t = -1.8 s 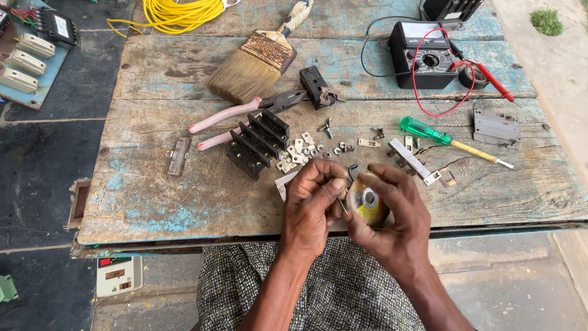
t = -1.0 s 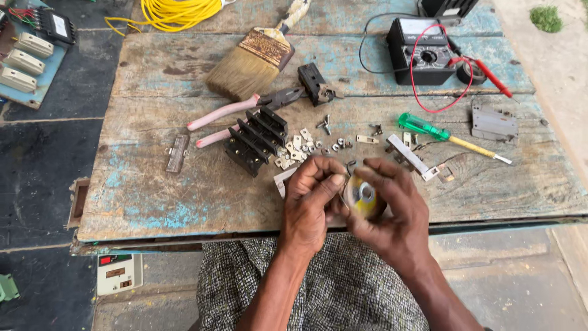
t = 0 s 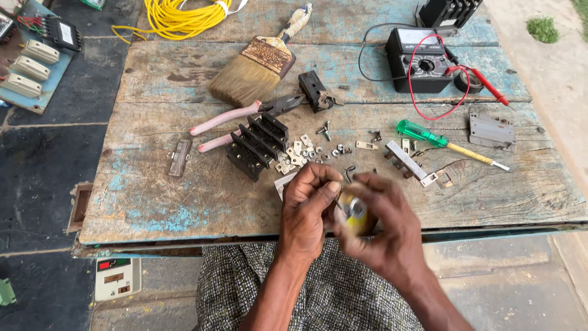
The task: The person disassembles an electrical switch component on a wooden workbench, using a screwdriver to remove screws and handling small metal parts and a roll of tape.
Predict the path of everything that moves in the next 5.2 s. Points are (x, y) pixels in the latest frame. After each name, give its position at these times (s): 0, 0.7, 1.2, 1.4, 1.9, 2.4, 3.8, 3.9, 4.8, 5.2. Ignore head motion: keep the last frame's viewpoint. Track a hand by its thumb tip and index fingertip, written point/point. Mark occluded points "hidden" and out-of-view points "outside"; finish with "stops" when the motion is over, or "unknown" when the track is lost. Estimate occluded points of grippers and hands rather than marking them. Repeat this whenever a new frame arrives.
round abrasive disc with yellow label: (356, 211) (395, 204) (383, 210) (397, 192) (385, 196) (373, 200) (375, 205) (371, 205) (374, 204) (375, 208)
short black wire with bare ends: (337, 198) (334, 199) (350, 186) (354, 180) (349, 182) (351, 182) hidden hidden (355, 190) (353, 189)
left hand: (336, 184)/(336, 181) (333, 179)/(338, 178) (344, 180)/(349, 181) (348, 192)/(355, 183) (341, 185)/(346, 176) (341, 184)/(342, 181) (342, 192)/(342, 191) (343, 190)/(341, 191) (346, 192)/(347, 191) (348, 186)/(347, 195)
right hand: (337, 226)/(348, 189) (415, 200)/(390, 173) (358, 200)/(360, 183) (372, 184)/(370, 174) (388, 193)/(376, 182) (346, 213)/(360, 184) (355, 212)/(368, 196) (353, 218)/(364, 199) (364, 212)/(364, 192) (363, 211)/(360, 193)

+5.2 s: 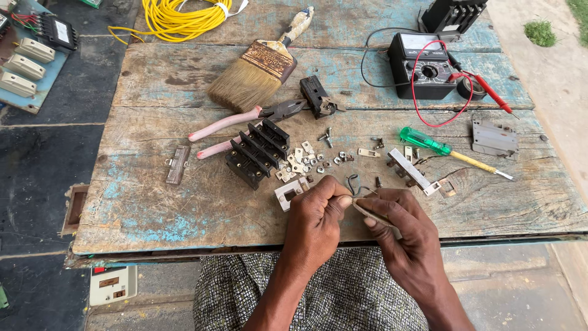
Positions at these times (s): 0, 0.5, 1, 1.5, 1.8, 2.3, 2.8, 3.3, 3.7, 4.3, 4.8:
round abrasive disc with yellow label: (378, 217) (374, 216) (376, 216) (375, 216) (388, 226) (392, 213) (378, 205) (378, 201) (378, 214) (380, 205) (381, 210)
right hand: (366, 220)/(363, 201) (363, 218)/(359, 202) (366, 218)/(357, 200) (370, 217)/(360, 200) (385, 228)/(371, 209) (366, 235)/(389, 198) (358, 224)/(372, 190) (360, 219)/(372, 184) (355, 230)/(367, 196) (359, 221)/(374, 189) (356, 229)/(373, 194)

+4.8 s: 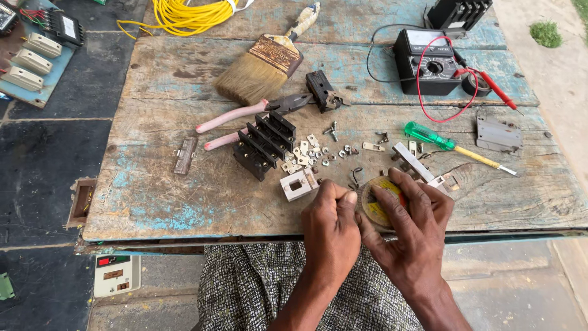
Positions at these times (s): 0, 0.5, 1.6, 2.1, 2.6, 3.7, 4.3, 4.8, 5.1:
round abrasive disc with yellow label: (385, 202) (379, 211) (383, 203) (381, 210) (381, 204) (393, 189) (412, 189) (396, 199) (375, 199)
left hand: (352, 191)/(350, 203) (348, 191)/(345, 201) (350, 190)/(349, 205) (349, 188)/(349, 203) (349, 188)/(348, 204) (355, 199)/(354, 201) (356, 194)/(357, 193) (354, 184)/(355, 189) (351, 182)/(354, 188)
right hand: (360, 221)/(377, 187) (357, 226)/(369, 196) (357, 218)/(373, 187) (355, 224)/(370, 193) (357, 221)/(371, 190) (378, 192)/(376, 184) (407, 185)/(404, 172) (401, 201)/(383, 182) (352, 215)/(370, 179)

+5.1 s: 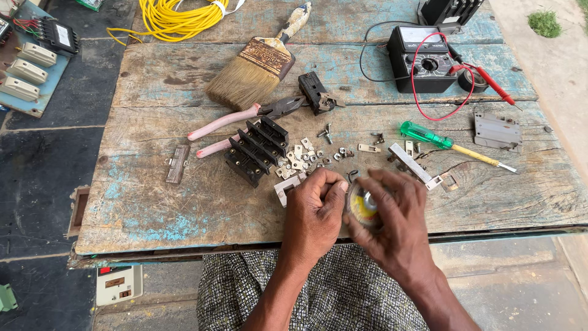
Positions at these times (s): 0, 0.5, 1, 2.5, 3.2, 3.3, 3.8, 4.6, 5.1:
round abrasive disc with yellow label: (369, 201) (384, 199) (368, 208) (368, 206) (371, 206) (367, 211) (382, 214) (363, 212) (368, 210)
right hand: (346, 218)/(363, 181) (358, 210)/(383, 175) (346, 221)/(359, 186) (349, 215)/(360, 183) (352, 219)/(364, 186) (348, 227)/(359, 193) (364, 222)/(375, 193) (342, 219)/(355, 197) (343, 212)/(360, 193)

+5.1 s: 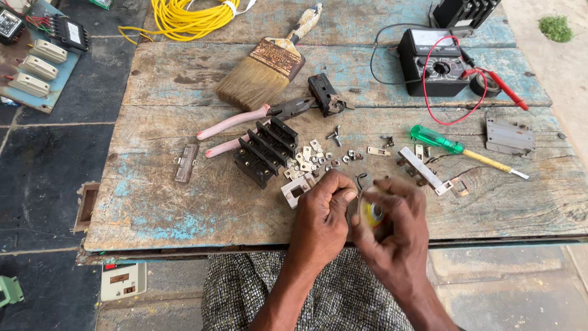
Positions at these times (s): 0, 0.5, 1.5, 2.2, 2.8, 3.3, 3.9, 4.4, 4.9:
round abrasive disc with yellow label: (376, 212) (367, 217) (389, 199) (389, 220) (394, 221) (414, 200) (375, 210) (374, 208) (388, 207)
short black wire with bare ends: hidden hidden (356, 193) (362, 200) (361, 191) (351, 194) (347, 181) (343, 179) (346, 184)
left hand: (351, 190)/(354, 197) (349, 187)/(351, 194) (349, 186)/(350, 193) (358, 191)/(366, 191) (353, 185)/(339, 207) (351, 186)/(351, 202) (354, 185)/(351, 206) stops
right hand: (350, 214)/(368, 195) (350, 229)/(361, 201) (370, 202)/(393, 179) (371, 213)/(364, 203) (372, 212)/(371, 195) (440, 194)/(413, 174) (353, 225)/(362, 196) (353, 222)/(357, 193) (362, 218)/(382, 186)

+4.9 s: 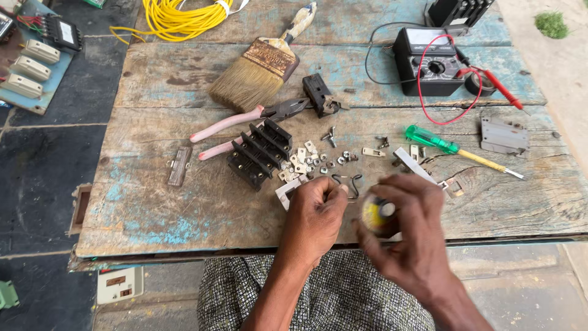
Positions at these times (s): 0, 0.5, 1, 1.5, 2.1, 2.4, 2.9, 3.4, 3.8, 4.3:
round abrasive disc with yellow label: (383, 211) (369, 209) (372, 203) (369, 202) (377, 206) (371, 213) (365, 221) (365, 224) (362, 203) (364, 202)
left hand: (345, 191)/(344, 210) (346, 190)/(343, 210) (346, 191)/(342, 211) (341, 191)/(337, 210) (347, 193)/(343, 205) (345, 193)/(342, 205) (344, 188)/(340, 201) stops
right hand: (358, 222)/(377, 190) (347, 220)/(360, 188) (352, 213)/(368, 185) (354, 215)/(362, 185) (350, 226)/(361, 194) (353, 230)/(360, 197) (349, 241)/(352, 203) (344, 240)/(352, 204) (346, 218)/(355, 188) (348, 215)/(355, 185)

